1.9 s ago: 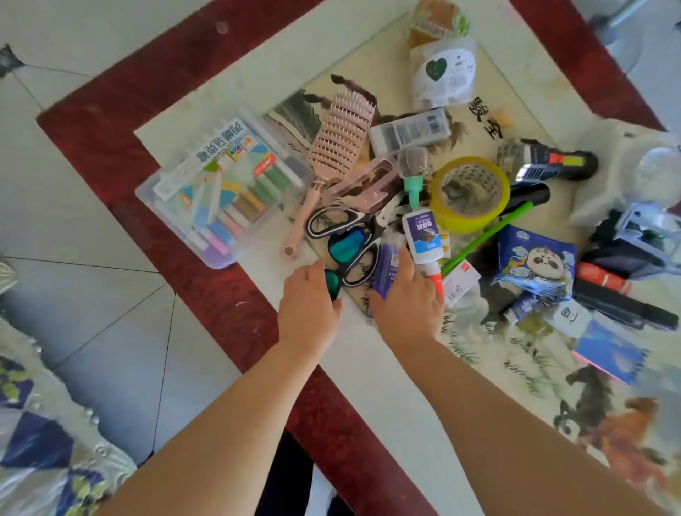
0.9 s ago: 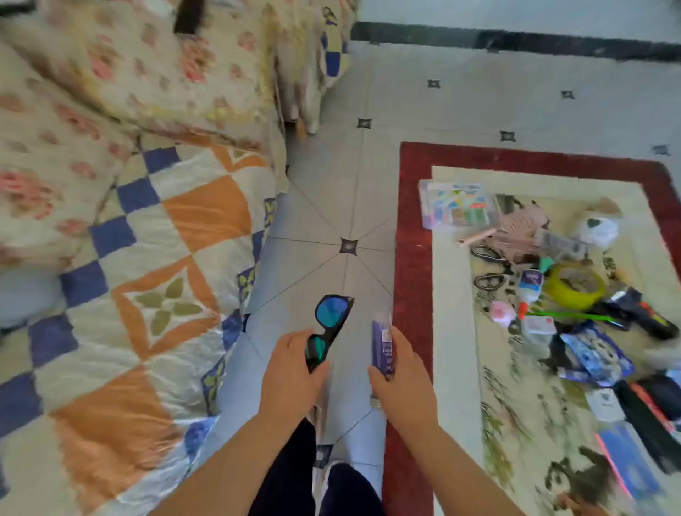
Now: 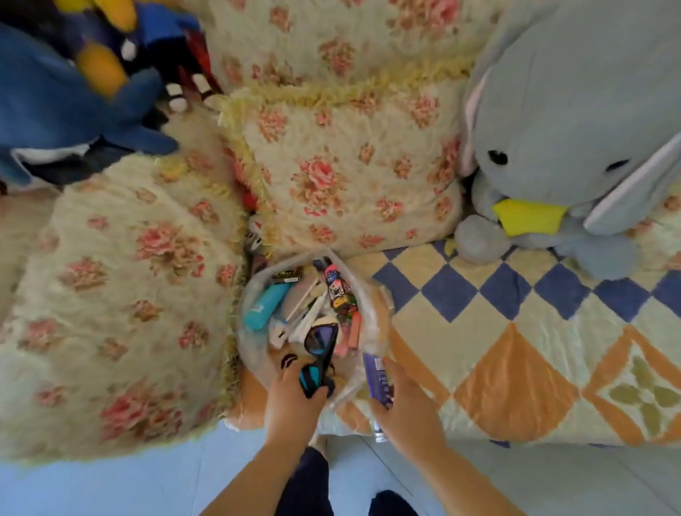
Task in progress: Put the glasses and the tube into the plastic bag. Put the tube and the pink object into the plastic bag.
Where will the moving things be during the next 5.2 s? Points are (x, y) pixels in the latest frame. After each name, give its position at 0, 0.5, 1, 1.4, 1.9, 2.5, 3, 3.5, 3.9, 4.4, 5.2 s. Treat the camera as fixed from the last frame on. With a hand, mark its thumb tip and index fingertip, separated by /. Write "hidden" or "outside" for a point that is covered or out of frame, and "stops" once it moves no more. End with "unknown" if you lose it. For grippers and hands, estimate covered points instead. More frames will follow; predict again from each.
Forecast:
black sunglasses with blue lenses: (318, 356) (292, 304) (312, 292) (307, 296) stops
purple tube: (378, 385) (329, 297) stops
left hand: (324, 385)/(308, 358) (292, 316)/(275, 298) (317, 306)/(299, 287) (323, 307)/(318, 289) (567, 445)/(579, 412) outside outside outside outside outside outside
right hand: (365, 396)/(379, 353) (315, 312)/(328, 291) (336, 323)/(335, 310) (360, 321)/(363, 304) outside/(631, 497) outside outside outside outside outside outside

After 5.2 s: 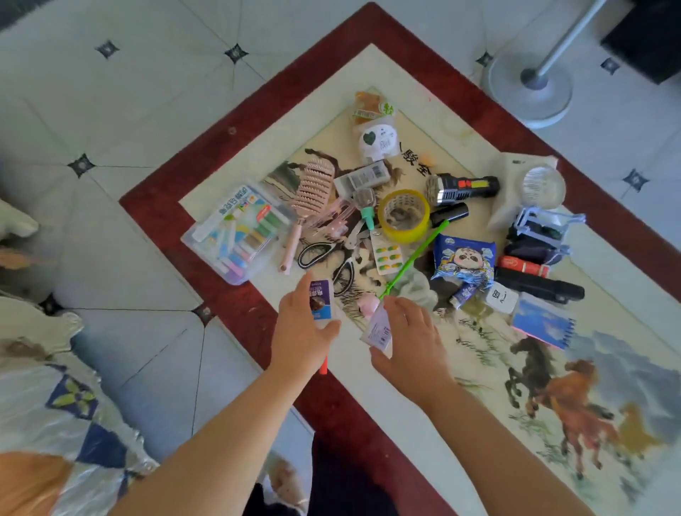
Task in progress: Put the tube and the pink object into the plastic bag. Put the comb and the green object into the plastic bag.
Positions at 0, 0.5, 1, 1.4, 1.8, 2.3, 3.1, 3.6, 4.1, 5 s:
white glue bottle with orange tip: (321, 305) outside outside outside outside outside outside stops
small pale pink packet: (380, 328) outside outside outside outside outside outside stops
left hand: (337, 317)/(310, 270) outside outside outside outside outside outside outside outside (290, 357)/(287, 307)
right hand: (370, 339)/(383, 290) outside outside outside outside outside outside outside outside (381, 368)/(376, 326)

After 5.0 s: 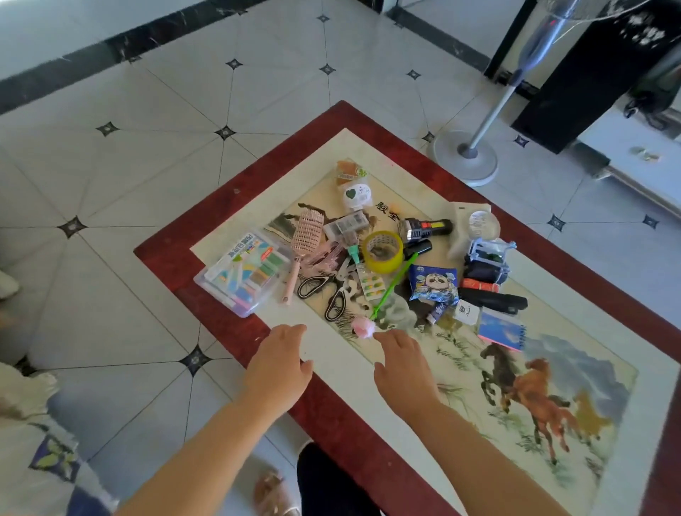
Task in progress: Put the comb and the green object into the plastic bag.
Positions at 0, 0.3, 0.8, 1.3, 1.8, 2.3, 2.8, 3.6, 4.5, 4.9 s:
pink hairbrush: (302, 247) (302, 247) (304, 245) (306, 249) (251, 320) outside hidden hidden hidden hidden
pink flower with green stem: (387, 294) (387, 294) (387, 291) (385, 299) (334, 345) outside hidden outside outside outside
left hand: (313, 351)/(306, 314) (309, 309)/(300, 287) (298, 289)/(291, 261) (300, 288)/(295, 278) (255, 388)/(253, 366) outside unknown
right hand: (382, 358)/(374, 327) (383, 309)/(381, 293) (376, 296)/(394, 284) (377, 311)/(387, 297) (333, 370)/(331, 339) outside unknown

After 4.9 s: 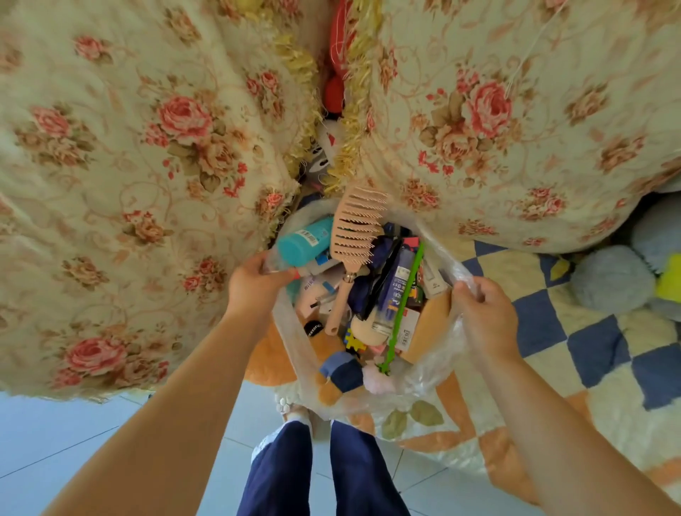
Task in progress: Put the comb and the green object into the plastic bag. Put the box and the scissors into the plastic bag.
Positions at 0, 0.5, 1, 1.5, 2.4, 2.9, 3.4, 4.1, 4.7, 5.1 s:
clear plastic bag: (367, 303) (378, 302) (387, 290) (381, 279) (387, 283) (378, 298) (376, 303) (350, 272) stops
left hand: (297, 270)/(283, 253) (278, 263)/(266, 232) (277, 203)/(275, 193) (302, 231)/(264, 204) (250, 284)/(267, 305) (269, 327)/(253, 295) (301, 359)/(278, 304) outside outside outside
right hand: (459, 280)/(463, 296) (503, 274)/(506, 275) (536, 272)/(544, 259) (510, 267)/(516, 252) (513, 367)/(494, 354) (497, 377)/(495, 372) (490, 384)/(530, 356) outside outside outside

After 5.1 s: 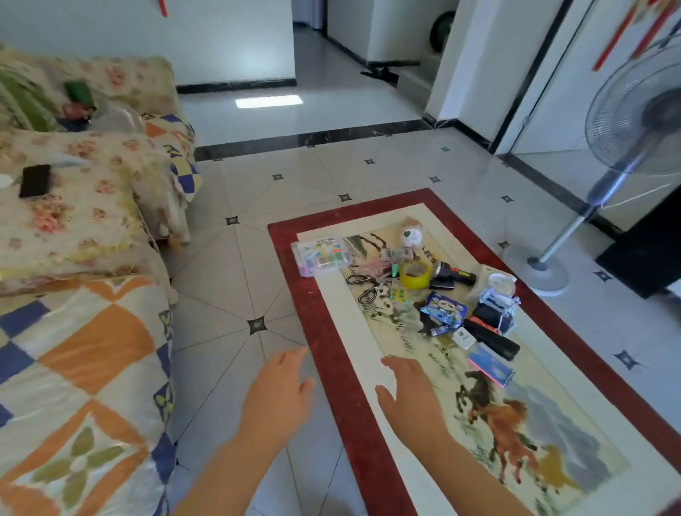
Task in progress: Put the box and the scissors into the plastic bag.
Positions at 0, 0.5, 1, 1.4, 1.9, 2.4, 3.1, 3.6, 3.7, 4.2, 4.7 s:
translucent pink case: (372, 268) (372, 268) (372, 268) (372, 268) (380, 268) (367, 268) (376, 315) outside outside hidden hidden
black and white scissors: (370, 285) (370, 285) (370, 285) (370, 285) (376, 282) (366, 288) (351, 348) outside outside hidden hidden
left hand: (310, 368)/(303, 335) (303, 262)/(307, 246) (318, 247)/(323, 238) (354, 249)/(356, 242) (380, 271)/(381, 256) (369, 269)/(373, 255) (367, 319)/(399, 309) outside outside unknown
right hand: (379, 381)/(380, 353) (355, 299)/(365, 287) (351, 274)/(360, 270) (364, 278)/(377, 280) (364, 280)/(387, 285) (360, 293)/(378, 289) (343, 354)/(380, 368) outside outside unknown

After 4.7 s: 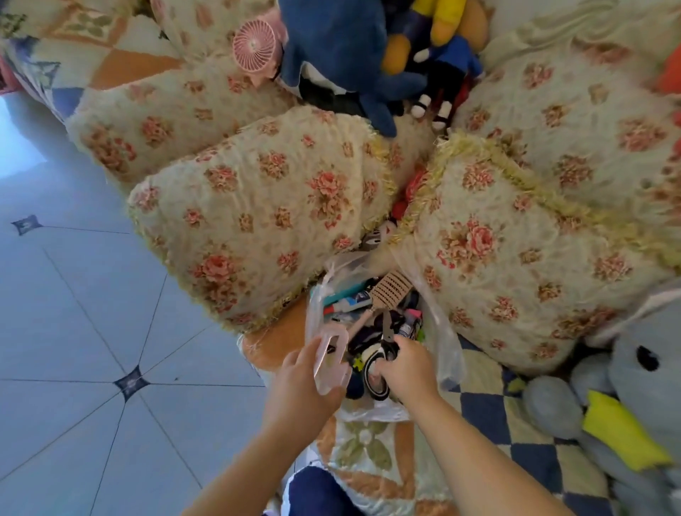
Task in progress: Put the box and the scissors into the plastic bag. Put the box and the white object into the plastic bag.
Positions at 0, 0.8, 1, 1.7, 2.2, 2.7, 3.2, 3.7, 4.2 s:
translucent pink case: (331, 359) (367, 311) (367, 301) hidden hidden hidden hidden hidden hidden
black and white scissors: (383, 353) hidden hidden (419, 362) hidden hidden hidden hidden hidden
left hand: (345, 376)/(322, 324) (384, 315)/(358, 294) (381, 317)/(360, 294) (267, 403)/(241, 373) outside unknown
right hand: (376, 360)/(390, 340) (398, 322)/(396, 300) (397, 322)/(392, 302) (305, 378)/(286, 352) outside unknown

